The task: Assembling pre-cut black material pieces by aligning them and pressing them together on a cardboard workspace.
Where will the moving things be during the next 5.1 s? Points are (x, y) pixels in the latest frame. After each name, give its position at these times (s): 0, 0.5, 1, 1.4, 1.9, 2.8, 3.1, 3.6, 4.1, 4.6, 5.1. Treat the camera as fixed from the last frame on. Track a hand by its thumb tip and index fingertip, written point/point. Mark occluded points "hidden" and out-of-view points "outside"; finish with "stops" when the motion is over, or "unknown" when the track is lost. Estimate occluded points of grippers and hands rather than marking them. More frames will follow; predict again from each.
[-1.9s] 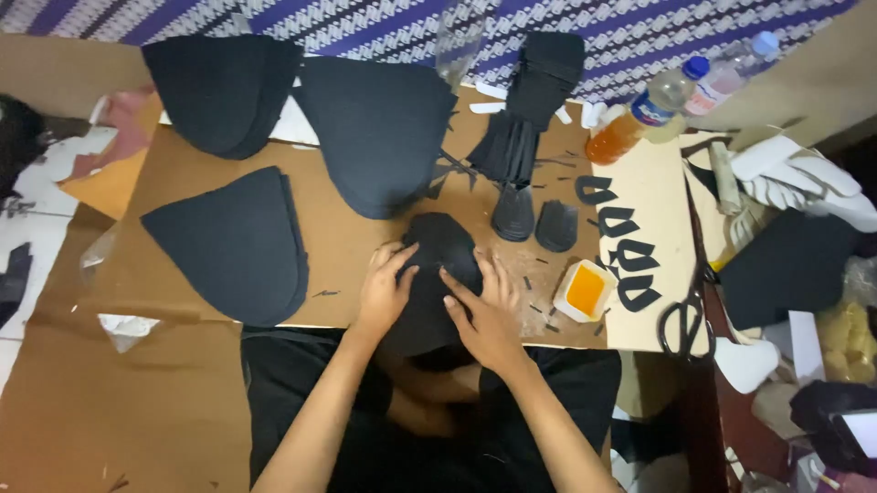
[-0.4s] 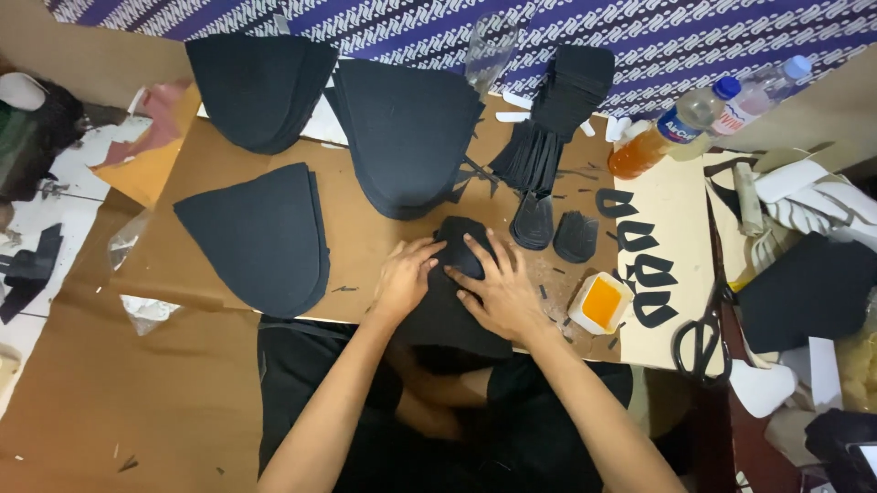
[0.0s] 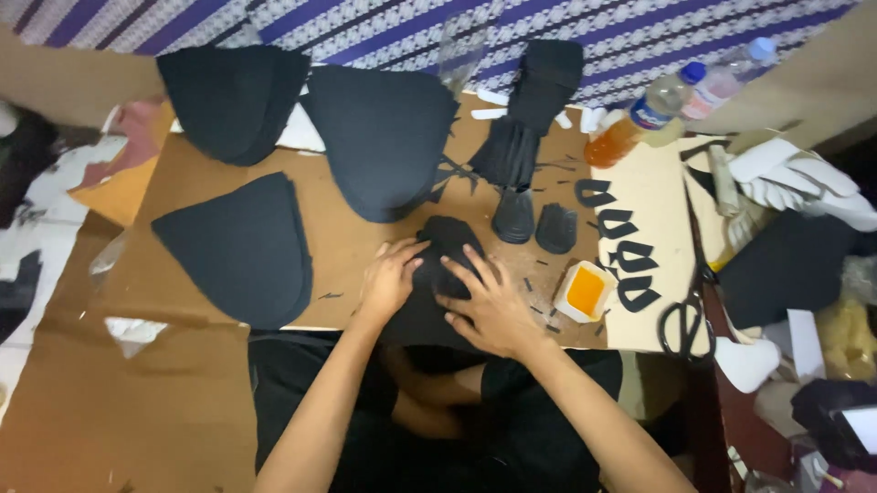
left hand: (418, 260)/(429, 245) (426, 259)/(438, 245) (438, 256)/(442, 227) (436, 252)/(439, 230) (428, 253)/(440, 242) (427, 251)/(440, 242) (426, 251)/(440, 241) (427, 252)/(439, 240) (426, 252)/(439, 243) (426, 252)/(440, 243) (413, 262)/(420, 248)
right hand: (448, 318)/(438, 300) (574, 304)/(589, 293) (601, 312)/(602, 323) (593, 311)/(602, 319) (460, 284)/(443, 269) (466, 312)/(442, 300) (471, 290)/(452, 275) (473, 316)/(446, 292) (469, 306)/(448, 294) (470, 298)/(443, 282) (574, 264)/(579, 243)

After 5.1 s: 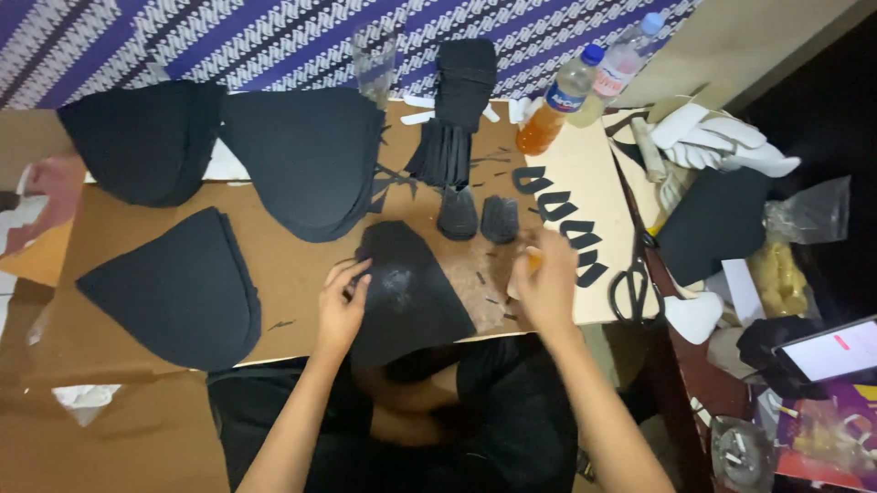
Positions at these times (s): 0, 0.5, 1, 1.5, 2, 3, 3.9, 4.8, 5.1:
large rounded black shoe upper panel: (406, 293) (404, 293) (397, 315) (398, 305) (398, 305) (392, 304) stops
small black U-shaped cutout: (530, 179) (523, 182) (542, 165) (414, 327) (404, 329) (394, 307) stops
left hand: (366, 279)/(371, 264) (361, 281)/(362, 254) (355, 299)/(353, 274) (385, 325)/(398, 330) (385, 324)/(385, 331) (375, 301)/(372, 308) (373, 301)/(369, 308) (376, 301)/(369, 308) (366, 289)/(365, 282)
right hand: (520, 256)/(521, 234) (523, 200)/(526, 172) (551, 172)/(554, 145) (434, 312)/(433, 276) (419, 322)/(426, 293) (407, 292)/(422, 270) (407, 289)/(426, 270) (408, 292)/(427, 284) (410, 292)/(428, 274)

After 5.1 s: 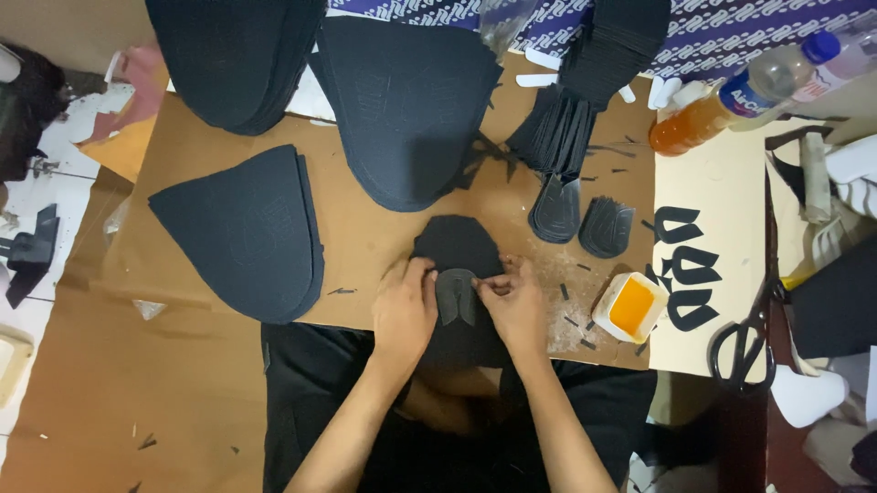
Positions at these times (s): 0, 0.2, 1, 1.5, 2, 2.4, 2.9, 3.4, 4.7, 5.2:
left hand: (432, 275)/(431, 266) (449, 289)/(471, 276) (467, 304)/(469, 283) (466, 299)/(469, 281) (456, 313)/(452, 288) (455, 314)/(455, 288) (459, 335)/(458, 302) (458, 321)/(458, 284) (445, 312)/(450, 276) (456, 351)/(456, 308)
right hand: (478, 284)/(502, 266) (480, 284)/(501, 272) (477, 289)/(503, 275) (481, 292)/(507, 262) (469, 309)/(491, 268) (467, 312)/(488, 269) (471, 320)/(479, 272) (478, 313)/(475, 272) (472, 326)/(481, 280) (472, 343)/(483, 297)

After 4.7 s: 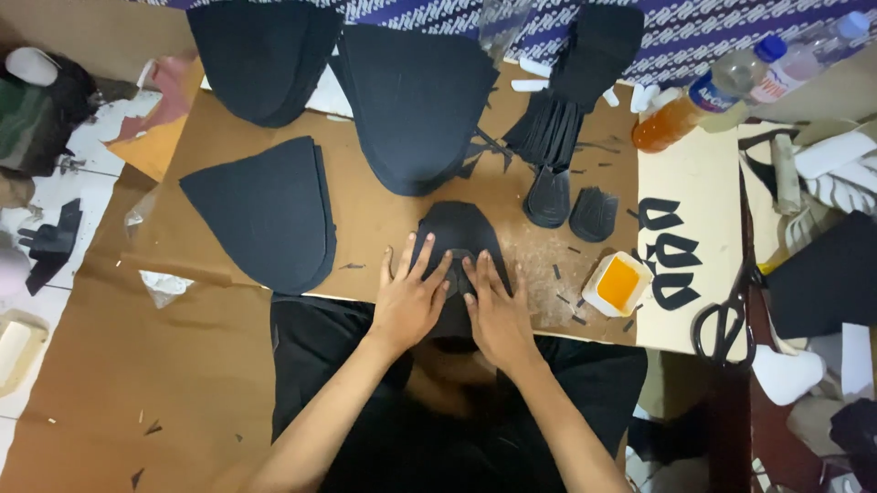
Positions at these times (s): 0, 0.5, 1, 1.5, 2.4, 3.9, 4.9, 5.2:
left hand: (446, 282)/(451, 253) (456, 319)/(456, 281) (458, 310)/(451, 287) (454, 298)/(453, 273) (453, 285)/(451, 249) (449, 293)/(449, 269) (450, 285)/(451, 251) (451, 295)/(457, 273)
right hand: (470, 294)/(478, 252) (470, 309)/(480, 266) (472, 304)/(485, 260) (479, 290)/(482, 242) (473, 298)/(475, 251) (483, 288)/(484, 237) (468, 284)/(483, 233) (464, 286)/(476, 240)

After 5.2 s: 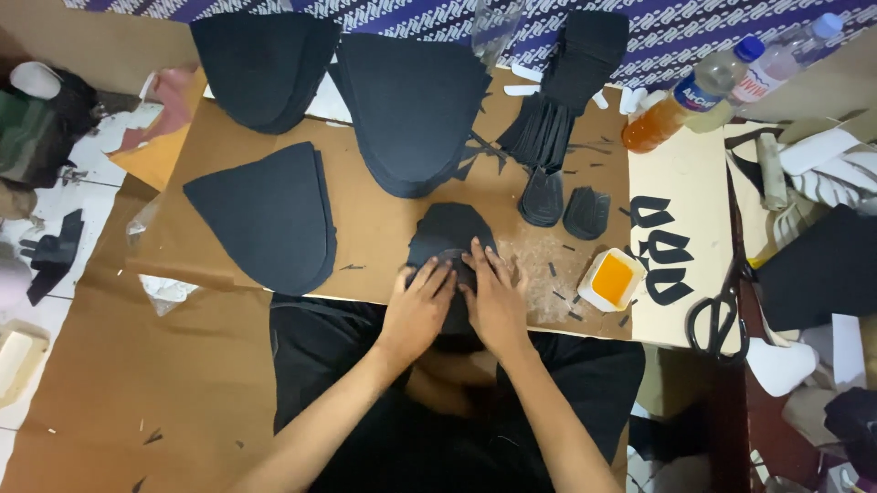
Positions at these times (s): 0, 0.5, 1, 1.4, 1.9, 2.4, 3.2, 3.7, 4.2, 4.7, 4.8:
small black U-shaped cutout: (455, 271) (458, 271) (458, 273) (458, 269) (458, 276) (458, 276) (458, 269) (458, 272) (459, 272) (462, 278) (464, 291)
left hand: (452, 294)/(457, 272) (456, 304)/(458, 276) (446, 307)/(452, 278) (443, 317)/(452, 287) (453, 285)/(453, 270) (449, 279)/(451, 256) (457, 311)/(459, 280) (465, 325)/(458, 293) (442, 277)/(406, 252) (448, 279)/(435, 248) (445, 292)/(442, 263)
right hand: (465, 285)/(475, 239) (467, 276)/(482, 230) (463, 289)/(494, 239) (467, 288)/(495, 238) (477, 284)/(484, 239) (477, 282)/(495, 233) (478, 305)/(486, 251) (490, 307)/(505, 255) (486, 301)/(522, 253) (478, 285)/(553, 241) (471, 291)/(533, 245)

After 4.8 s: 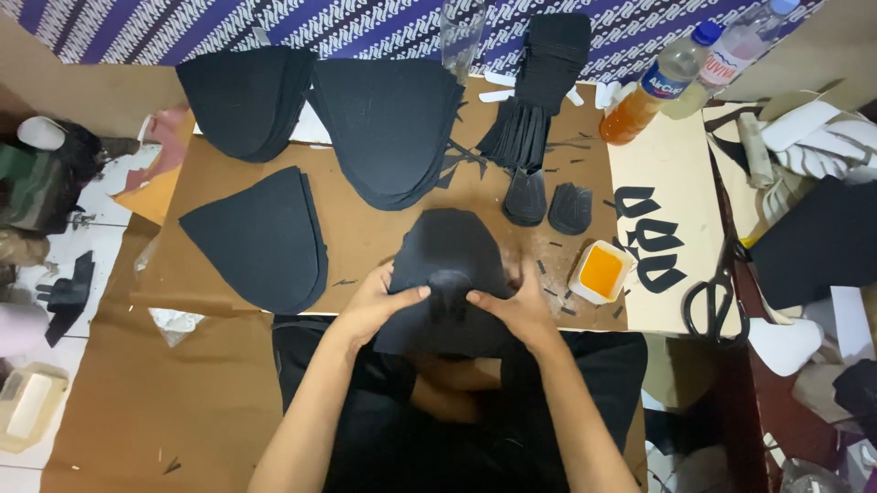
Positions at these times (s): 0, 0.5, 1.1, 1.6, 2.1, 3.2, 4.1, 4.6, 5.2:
large rounded black shoe upper panel: (447, 285) (453, 311) (456, 333) (449, 352) (444, 346) (446, 355) (421, 273) (360, 306) (201, 123)
small black U-shaped cutout: (448, 293) (454, 336) (456, 354) (450, 359) (444, 355) (446, 356) (423, 276) (369, 307) (192, 117)
left hand: (429, 295)/(426, 268) (438, 325)/(436, 315) (435, 345)/(432, 343) (418, 344)/(425, 311) (426, 370)/(418, 316) (430, 391)/(421, 302) (386, 358)/(368, 356) (258, 277)/(304, 269) (205, 163)/(190, 126)
right hand: (451, 292)/(515, 244) (459, 327)/(476, 271) (471, 356)/(486, 311) (476, 369)/(483, 306) (469, 395)/(479, 326) (466, 369)/(479, 314) (436, 323)/(479, 271) (434, 316)/(475, 231) (471, 277)/(498, 247)

